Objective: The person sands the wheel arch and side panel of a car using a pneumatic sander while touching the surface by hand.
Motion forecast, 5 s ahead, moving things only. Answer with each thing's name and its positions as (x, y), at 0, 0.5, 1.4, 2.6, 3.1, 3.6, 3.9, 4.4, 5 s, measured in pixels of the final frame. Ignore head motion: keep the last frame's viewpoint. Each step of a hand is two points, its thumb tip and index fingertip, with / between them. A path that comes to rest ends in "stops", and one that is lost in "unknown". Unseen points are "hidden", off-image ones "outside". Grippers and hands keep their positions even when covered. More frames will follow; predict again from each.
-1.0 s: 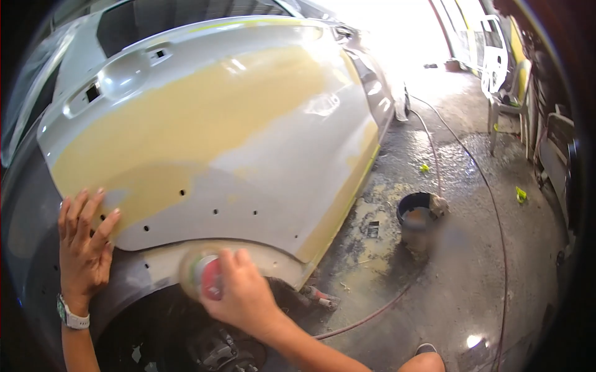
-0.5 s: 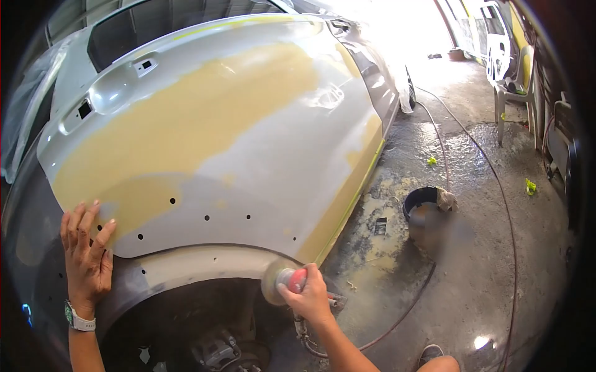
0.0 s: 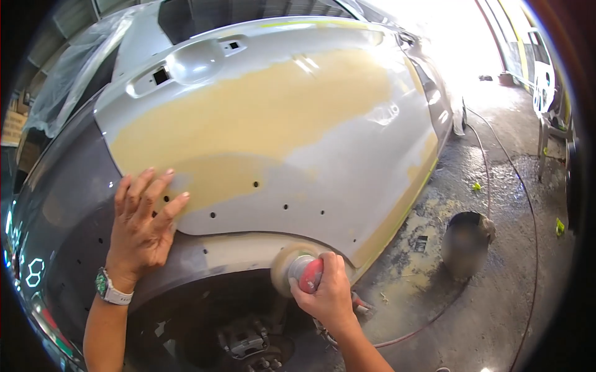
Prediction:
red pneumatic orbital sander: (301, 272) (225, 278) (303, 269) (351, 290) (353, 289) (353, 285) (352, 288) (355, 288) (352, 293)
right hand: (295, 281)/(319, 262) (233, 288)/(249, 260) (287, 276)/(311, 259) (339, 290)/(357, 288) (340, 289)/(357, 288) (338, 287)/(357, 284) (336, 289)/(356, 287) (340, 288)/(357, 287) (338, 293)/(352, 293)

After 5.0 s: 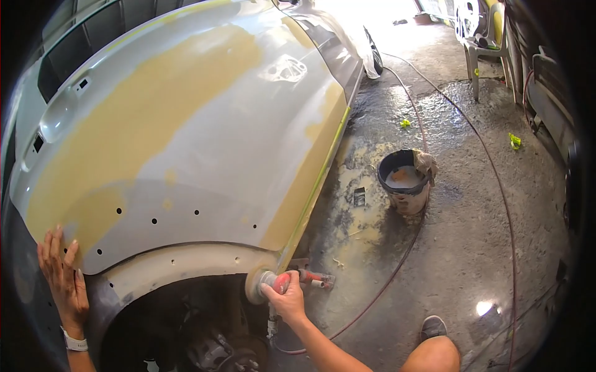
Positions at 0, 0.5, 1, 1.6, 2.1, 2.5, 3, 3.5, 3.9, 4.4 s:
red pneumatic orbital sander: (268, 284) (278, 274) (266, 271) (265, 279) (313, 344) (354, 357) (356, 354) stops
left hand: (70, 273)/(70, 242) (70, 272)/(70, 243) (70, 271)/(70, 242) (70, 273)/(66, 242) (61, 261)/(43, 241) (69, 266)/(53, 250) (58, 263)/(45, 248) (55, 265)/(39, 247) (57, 265)/(39, 245) (53, 253)/(44, 246)
right hand: (263, 284)/(282, 279) (272, 273)/(288, 270) (261, 273)/(281, 265) (259, 281)/(281, 269) (318, 348)/(319, 331) (359, 362)/(353, 350) (305, 330)/(308, 306) (319, 333)/(321, 309) (351, 346)/(349, 331) (360, 330)/(355, 314)

